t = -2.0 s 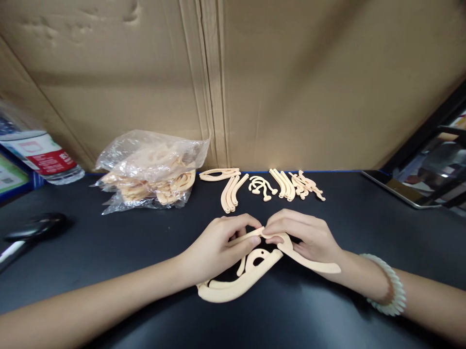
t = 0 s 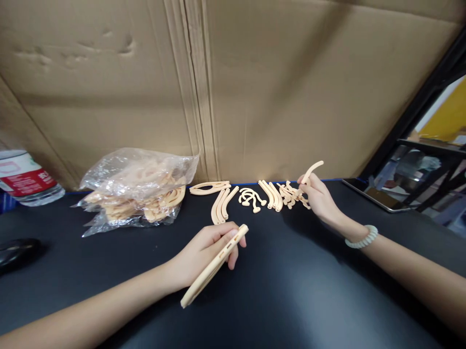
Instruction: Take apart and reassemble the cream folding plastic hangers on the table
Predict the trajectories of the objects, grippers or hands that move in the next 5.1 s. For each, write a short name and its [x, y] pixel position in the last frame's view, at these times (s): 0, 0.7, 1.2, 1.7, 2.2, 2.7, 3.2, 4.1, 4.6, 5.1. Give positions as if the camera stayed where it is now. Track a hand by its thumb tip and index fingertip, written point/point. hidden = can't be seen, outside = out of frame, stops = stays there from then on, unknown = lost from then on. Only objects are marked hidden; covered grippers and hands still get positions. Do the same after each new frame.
cream folding plastic hanger: [213, 268] [211, 259] [222, 262] [231, 253] [229, 241] [227, 238] [226, 243] stops
cream hanger end piece: [307, 175] [279, 204] [291, 195] [291, 195] [291, 195] [291, 195] hidden hidden hidden hidden
curved cream hanger arm: [236, 249] [233, 241] [244, 248] [251, 239] [262, 224] [277, 227] [277, 222] [264, 191] [262, 191] [262, 195]
cream hanger end piece: [226, 252] [208, 233] [215, 237] [228, 223] [220, 214] [213, 216] [214, 217] [210, 213] stops
cream hanger hook: hidden [224, 239] [233, 241] [239, 237] [244, 221] [245, 218] [246, 223] [241, 219] stops
left hand: [243, 231]/[244, 249] [232, 215]/[235, 218] [237, 225]/[241, 213] [239, 224]/[245, 218] [241, 226]/[238, 217] [236, 221]/[235, 232] [236, 222]/[230, 231] [231, 216]/[225, 227] stops
right hand: [300, 186]/[299, 184] [280, 212]/[269, 206] [254, 277]/[246, 263] [256, 262]/[250, 259] [258, 257]/[251, 249] [262, 237]/[263, 250] [264, 249]/[262, 260] [279, 207]/[264, 201] [275, 211]/[262, 207] [278, 203]/[268, 201]

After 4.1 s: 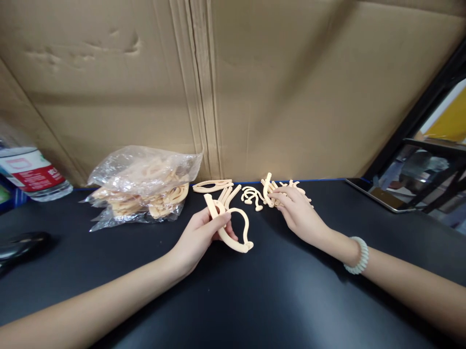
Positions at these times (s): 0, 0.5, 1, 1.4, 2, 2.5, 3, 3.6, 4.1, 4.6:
cream hanger end piece: [213, 209] [214, 210] [214, 210] [214, 209] [214, 209] [214, 210] [215, 210] [217, 209] [219, 209] [224, 211]
cream hanger hook: [243, 215] [244, 216] [244, 216] [243, 216] [244, 217] [244, 216] [245, 217] [247, 218] [248, 219] [252, 224]
left hand: [234, 213]/[228, 223] [235, 214]/[229, 221] [234, 214]/[229, 222] [234, 214]/[229, 222] [234, 215]/[230, 221] [234, 215]/[229, 223] [236, 215]/[231, 224] [240, 215]/[234, 227] [241, 215]/[234, 227] [244, 218]/[241, 226]
right hand: [281, 205]/[267, 198] [278, 209]/[265, 204] [280, 201]/[270, 199] [283, 200]/[272, 200] [275, 211]/[262, 206] [277, 206]/[267, 207] [280, 206]/[266, 206] [283, 206]/[265, 205] [284, 208]/[263, 206] [279, 219]/[252, 210]

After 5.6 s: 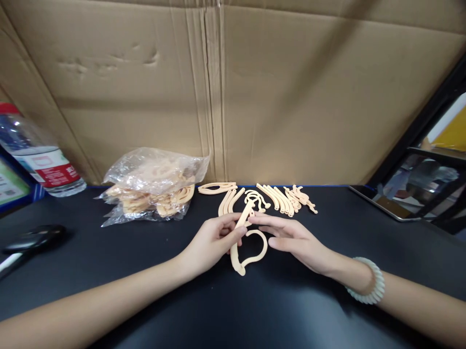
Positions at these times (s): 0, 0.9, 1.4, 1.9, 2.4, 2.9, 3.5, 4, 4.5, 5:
cream folding plastic hanger: [235, 248] [226, 227] [238, 237] [240, 243] [241, 241] [242, 241] [212, 258] [219, 248] [234, 239] [235, 239]
cream hanger end piece: [245, 216] [280, 239] [284, 255] [286, 263] [284, 272] [284, 274] [293, 189] [295, 200] [298, 197] [298, 197]
cream hanger hook: [263, 246] [233, 280] [230, 266] [229, 275] [230, 279] [232, 281] [238, 265] [246, 246] [249, 219] [271, 225]
left hand: [248, 228]/[252, 223] [239, 223]/[242, 217] [243, 234]/[237, 236] [247, 241]/[230, 250] [246, 241]/[232, 250] [246, 240]/[235, 250] [243, 219]/[237, 232] [236, 212]/[230, 221] [242, 218]/[232, 219] [238, 216]/[232, 202]
right hand: [267, 242]/[250, 219] [265, 218]/[261, 217] [258, 234]/[256, 247] [255, 242]/[259, 252] [256, 243]/[261, 256] [262, 244]/[264, 259] [302, 196]/[296, 195] [308, 201]/[290, 199] [265, 260]/[247, 251] [264, 257]/[254, 252]

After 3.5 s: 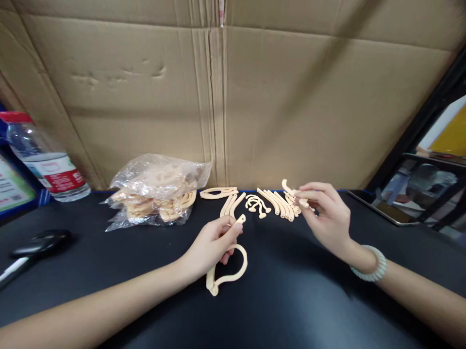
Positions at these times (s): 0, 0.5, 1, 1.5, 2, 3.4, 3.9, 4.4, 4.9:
cream folding plastic hanger: [216, 262] [223, 252] [238, 243] [239, 243] [238, 220] [228, 221] [209, 207] [223, 206] [223, 205]
cream hanger end piece: [293, 194] [296, 204] [299, 202] [299, 202] [299, 202] hidden hidden hidden hidden
cream hanger hook: [241, 269] [248, 249] [252, 223] [273, 229] [280, 222] [279, 229] [275, 229] [286, 193] [256, 200]
left hand: [245, 223]/[240, 236] [239, 216]/[233, 225] [244, 221]/[235, 223] [241, 220]/[234, 207] [249, 253]/[267, 238] [247, 248]/[252, 254] [228, 236]/[233, 230] [224, 237]/[234, 238] [228, 236]/[235, 232]
right hand: [302, 201]/[297, 199] [308, 206]/[291, 204] [268, 264]/[250, 254] [266, 260]/[256, 256] [267, 251]/[264, 251] [269, 234]/[270, 235] [268, 236]/[266, 235] [282, 221]/[273, 215] [274, 228]/[264, 227]

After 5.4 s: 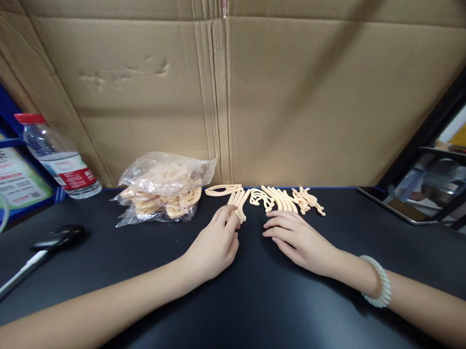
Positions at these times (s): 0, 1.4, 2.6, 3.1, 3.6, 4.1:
cream folding plastic hanger: [223, 190] [221, 197] [261, 233] [262, 232] [267, 220] [264, 235]
left hand: [232, 232]/[240, 233] [217, 210]/[222, 203] [254, 259]/[246, 240] [253, 257]/[253, 237] [236, 225]/[234, 232] [238, 217]/[240, 219]
right hand: [275, 237]/[264, 237] [276, 240]/[262, 243] [274, 239]/[270, 223] [276, 223]/[266, 222] [282, 209]/[281, 216] [276, 219]/[270, 214]

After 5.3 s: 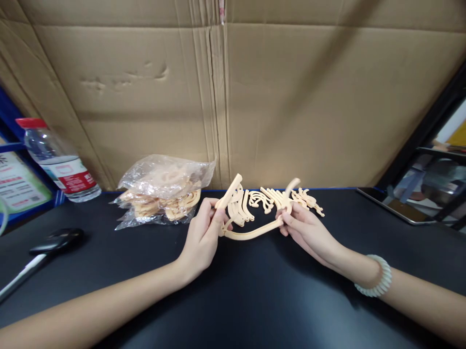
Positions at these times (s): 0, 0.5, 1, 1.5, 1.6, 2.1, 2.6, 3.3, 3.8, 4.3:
cream folding plastic hanger: [244, 228] [251, 246] [231, 281] [231, 291] [231, 291] [230, 291] [232, 261] [240, 240] [241, 243] [245, 243]
cream hanger end piece: [289, 193] [293, 217] [297, 275] [297, 292] [296, 301] [297, 313] [331, 245] [303, 200] [301, 194] [311, 201]
left hand: [225, 209]/[226, 212] [256, 260]/[260, 246] [260, 254]/[262, 252] [257, 256]/[250, 268] [257, 258]/[249, 268] [257, 260]/[248, 273] [253, 230]/[249, 251] [236, 203]/[248, 210] [246, 217]/[249, 211] [251, 226]/[254, 217]
right hand: [281, 212]/[285, 218] [272, 228]/[272, 228] [269, 253]/[266, 260] [270, 259]/[270, 266] [272, 266]/[271, 269] [277, 280]/[276, 280] [298, 228]/[290, 233] [306, 203]/[296, 195] [300, 204]/[292, 204] [276, 248]/[258, 239]

